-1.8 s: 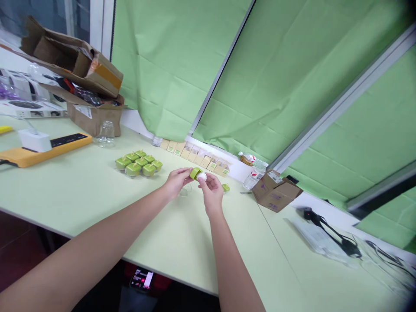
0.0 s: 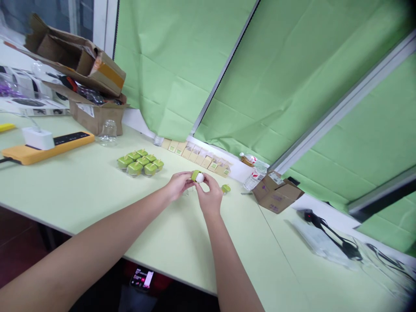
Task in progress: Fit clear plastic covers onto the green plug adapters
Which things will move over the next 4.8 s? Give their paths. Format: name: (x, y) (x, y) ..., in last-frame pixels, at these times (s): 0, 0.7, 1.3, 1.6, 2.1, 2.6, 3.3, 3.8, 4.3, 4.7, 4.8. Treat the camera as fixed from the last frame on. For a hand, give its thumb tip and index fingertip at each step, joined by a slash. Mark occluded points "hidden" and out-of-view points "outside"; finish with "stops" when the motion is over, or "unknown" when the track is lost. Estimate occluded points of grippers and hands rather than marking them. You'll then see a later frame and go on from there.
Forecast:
green plug adapter: (194, 176) (196, 178) (192, 186) (195, 181) (194, 187) (195, 190) (186, 190) (151, 176) (148, 175) (145, 173) (145, 173)
clear plastic cover: (186, 192) (186, 192) (193, 192) (190, 189) (192, 192) (194, 194) hidden hidden hidden (144, 177) (144, 177)
left hand: (196, 175)/(197, 173) (198, 174)/(196, 175) (193, 180)/(194, 183) (195, 175)/(195, 178) (196, 181)/(195, 184) (197, 187)/(196, 188) (184, 188)/(186, 188) (150, 171)/(146, 175) (148, 167)/(147, 168) (198, 194)/(199, 195) (202, 196)/(203, 197)
right hand: (199, 184)/(203, 174) (201, 179)/(203, 176) (185, 193)/(193, 184) (183, 191)/(189, 188) (192, 194)/(191, 185) (193, 196)/(191, 185) (199, 194)/(195, 188) (197, 194)/(194, 189) (197, 193)/(194, 189) (227, 189)/(228, 185) (226, 189)/(226, 185)

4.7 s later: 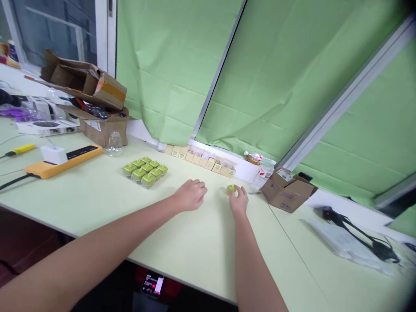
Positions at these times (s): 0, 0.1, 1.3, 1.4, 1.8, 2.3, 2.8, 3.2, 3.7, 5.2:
green plug adapter: (231, 189) (230, 190) (207, 184) (206, 185) (204, 186) (204, 189) (203, 189) (203, 189) (200, 192) (204, 184)
left hand: (201, 197)/(202, 198) (206, 198)/(206, 200) (191, 190)/(186, 177) (193, 189)/(194, 173) (200, 192)/(206, 183) (201, 194)/(208, 184) (200, 195)/(209, 183) (201, 196)/(209, 183) (203, 197)/(210, 190) (205, 191)/(206, 178)
right hand: (231, 190)/(233, 186) (231, 191)/(231, 187) (206, 186)/(209, 179) (204, 187)/(208, 180) (201, 188)/(201, 184) (199, 190)/(200, 190) (200, 191)/(201, 191) (201, 192)/(200, 191) (202, 195)/(199, 191) (209, 184)/(211, 183)

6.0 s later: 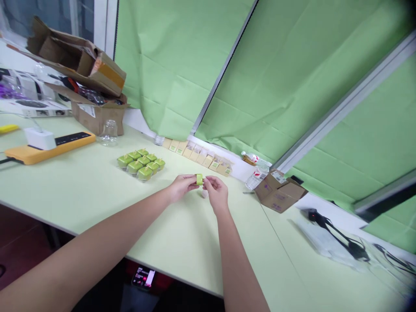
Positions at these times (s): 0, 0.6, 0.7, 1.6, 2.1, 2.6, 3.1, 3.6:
green plug adapter: (200, 179) (200, 182) (200, 183) (213, 182) (194, 190) (192, 197) stops
left hand: (202, 179)/(203, 178) (204, 183)/(203, 181) (203, 182)/(202, 181) (188, 173)/(189, 171) (188, 173)/(192, 169) (199, 180)/(201, 173) (198, 182)/(199, 181) (198, 199)/(199, 193)
right hand: (204, 180)/(205, 179) (205, 181)/(203, 180) (204, 181)/(203, 181) (215, 180)/(214, 174) (190, 193)/(193, 195) (199, 184)/(198, 178) (210, 180)/(209, 178) (212, 180)/(210, 177)

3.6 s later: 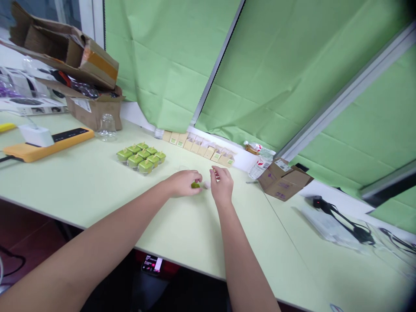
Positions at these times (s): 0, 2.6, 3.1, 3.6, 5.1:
left hand: (200, 190)/(201, 184) (199, 192)/(200, 185) (199, 195)/(202, 186) (199, 188)/(204, 180) (199, 184)/(208, 174)
right hand: (213, 171)/(211, 167) (179, 231)/(176, 231) unknown

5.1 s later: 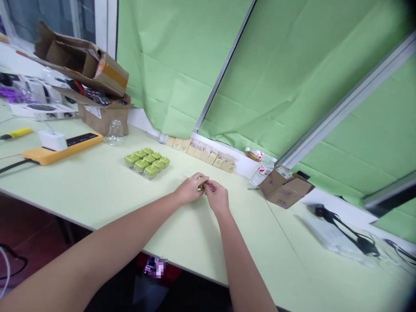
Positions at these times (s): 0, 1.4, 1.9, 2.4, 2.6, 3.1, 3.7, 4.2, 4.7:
green plug adapter: (203, 186) (207, 184) (210, 183) (210, 182) (206, 180) (201, 174) (203, 176) (202, 177) (200, 179)
left hand: (201, 189)/(210, 180) (206, 190)/(212, 179) (208, 183)/(205, 185) (208, 180)/(208, 181) (205, 176)/(205, 177) (200, 171)/(198, 172) (202, 172)/(202, 174) (202, 171)/(201, 175) (203, 175)/(200, 178)
right hand: (205, 185)/(201, 184) (208, 183)/(208, 182) (209, 183)/(207, 181) (209, 182)/(211, 179) (208, 182)/(212, 178) (208, 189)/(211, 183) (210, 182)/(215, 177) (207, 182)/(213, 179) (205, 182)/(207, 177)

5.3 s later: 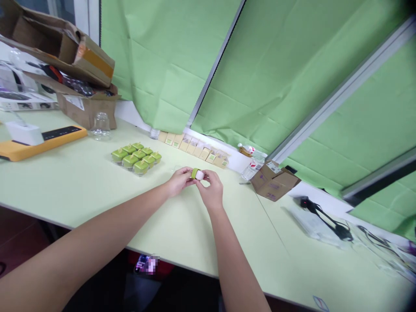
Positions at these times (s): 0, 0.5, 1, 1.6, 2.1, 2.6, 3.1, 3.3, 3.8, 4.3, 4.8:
green plug adapter: (194, 174) (194, 174) (193, 173) (199, 191) (199, 190) (202, 186) (203, 179) (198, 181) (198, 181) (195, 183) (192, 184)
clear plastic cover: (177, 173) (177, 173) (177, 173) (177, 173) (179, 172) (180, 171) (197, 186) (196, 186) (196, 185) (194, 187) (192, 187)
left hand: (197, 171)/(195, 173) (197, 171)/(194, 173) (197, 171)/(194, 173) (199, 183)/(199, 186) (200, 182)/(200, 183) (187, 175)/(184, 162) (201, 196)/(201, 180) (202, 195)/(202, 177) (199, 194)/(200, 180) (199, 194)/(201, 180) (198, 190)/(197, 186)
right hand: (197, 180)/(201, 173) (197, 181)/(199, 174) (196, 180)/(201, 170) (197, 181)/(199, 180) (199, 184)/(200, 185) (204, 180)/(204, 182) (208, 174)/(208, 177) (204, 175)/(203, 178) (202, 177)/(202, 179) (198, 179)/(198, 181) (196, 181)/(197, 183)

